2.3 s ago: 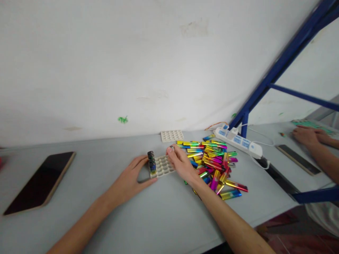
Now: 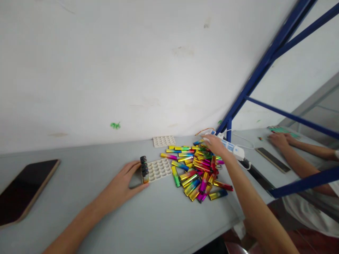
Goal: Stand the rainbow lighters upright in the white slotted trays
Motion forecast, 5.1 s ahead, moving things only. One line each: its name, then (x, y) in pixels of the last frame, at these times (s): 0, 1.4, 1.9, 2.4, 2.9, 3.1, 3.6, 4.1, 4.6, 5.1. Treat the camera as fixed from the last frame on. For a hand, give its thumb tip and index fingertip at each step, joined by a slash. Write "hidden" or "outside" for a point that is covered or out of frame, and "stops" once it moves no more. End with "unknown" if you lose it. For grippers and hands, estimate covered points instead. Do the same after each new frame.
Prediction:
white slotted tray: (158, 169) (156, 173) (157, 173) (158, 180) (156, 182) (155, 183) (157, 179) stops
blue and gold lighter: hidden hidden (166, 160) (156, 168) (151, 166) stops
green and gold lighter: hidden hidden hidden hidden hidden hidden hidden (187, 144) (173, 151) (171, 162)
left hand: (147, 182)/(144, 164) (148, 184)/(145, 166) (147, 184)/(145, 166) (143, 192)/(146, 171) (148, 192)/(146, 171) stops

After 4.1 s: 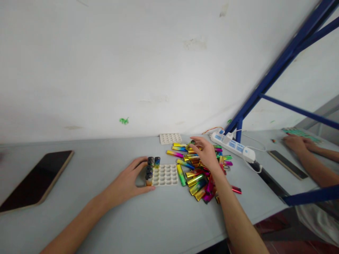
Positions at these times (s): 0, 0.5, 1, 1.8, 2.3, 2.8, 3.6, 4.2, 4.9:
green and gold lighter: (194, 143) (179, 149) (176, 159) (159, 164) (156, 166) stops
silver and gold lighter: hidden hidden hidden hidden hidden hidden (174, 148) (173, 157) (174, 161)
right hand: (188, 144)/(188, 140) (178, 141)/(175, 145) (166, 156)/(172, 164) (157, 163)/(168, 170) (154, 170)/(160, 171) (192, 158)/(191, 158) (170, 139)/(171, 146) (163, 153)/(174, 165) (164, 158)/(172, 167)

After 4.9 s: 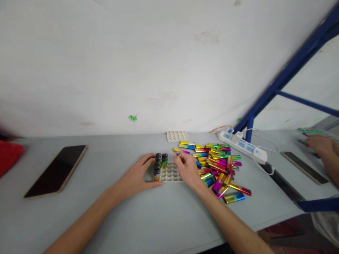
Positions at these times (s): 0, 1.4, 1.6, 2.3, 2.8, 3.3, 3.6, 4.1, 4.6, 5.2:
silver and gold lighter: (181, 158) (165, 164) stops
pink and gold lighter: (182, 151) (182, 151) (182, 151) (182, 151) (182, 151) (185, 143) (181, 144) (175, 148) (180, 155) (168, 164)
left hand: (160, 183)/(158, 162) (160, 181)/(159, 162) (160, 181)/(159, 161) (161, 180)/(159, 161) (160, 180)/(159, 160) (160, 179)/(159, 161) (160, 179)/(159, 162) (162, 182)/(160, 161) (160, 180)/(159, 161) (162, 175)/(159, 158)
right hand: (171, 155)/(179, 164) (188, 146)/(188, 151) (200, 144)/(196, 140) (189, 149)/(187, 147) (179, 150)/(181, 152) (180, 143)/(183, 141) (180, 141)/(181, 142) (167, 145)/(172, 155) (169, 153)/(177, 161) (160, 167)/(166, 169)

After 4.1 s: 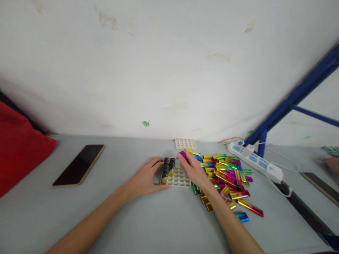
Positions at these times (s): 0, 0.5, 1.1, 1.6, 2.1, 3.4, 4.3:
white slotted tray: (176, 177) (175, 176) (175, 175) (174, 175) (172, 170) (175, 171) (174, 173)
pink and gold lighter: (184, 155) (188, 162) (176, 170) (175, 170) (173, 168) stops
green and gold lighter: hidden hidden hidden hidden hidden (220, 151) (188, 165)
left hand: (168, 188)/(168, 167) (167, 186)/(167, 167) (168, 181)/(167, 164) (168, 181)/(166, 164) (166, 178)/(163, 161) (168, 179)/(164, 163) (169, 182)/(166, 164)
right hand: (176, 151)/(179, 162) (177, 159)/(184, 169) (168, 172)/(173, 175) (166, 174)/(169, 171) (171, 170)/(178, 169) (216, 150)/(215, 151) (178, 157)/(185, 173)

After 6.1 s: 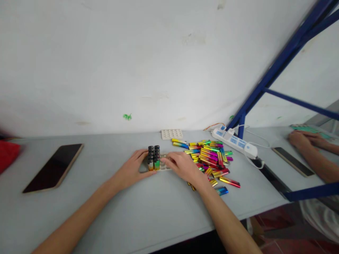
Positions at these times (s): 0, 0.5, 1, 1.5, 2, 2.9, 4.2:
green and gold lighter: hidden (195, 146) (203, 140) (173, 144) (170, 146) (177, 152) (163, 155)
right hand: (158, 160)/(166, 167) (195, 146)/(195, 144) (197, 137)/(195, 137) (176, 144)/(180, 144) (166, 153)/(169, 149) (172, 140)/(177, 159) (163, 161)/(160, 157)

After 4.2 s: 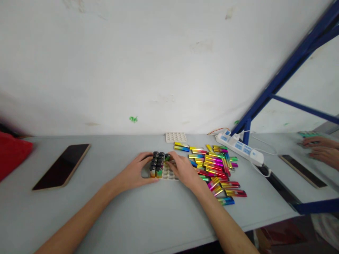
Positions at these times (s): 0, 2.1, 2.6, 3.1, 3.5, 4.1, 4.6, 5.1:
blue and gold lighter: (182, 148) (175, 153) (171, 160) (166, 157) stops
blue and gold lighter: hidden hidden hidden hidden hidden (192, 153) (188, 147) (182, 145)
right hand: (166, 164)/(164, 159) (171, 140)/(169, 157) (164, 154)/(169, 159) (163, 160)/(170, 163) (186, 145)/(184, 147) (186, 157)/(187, 156) (185, 151)/(189, 150) (176, 145)/(185, 147)

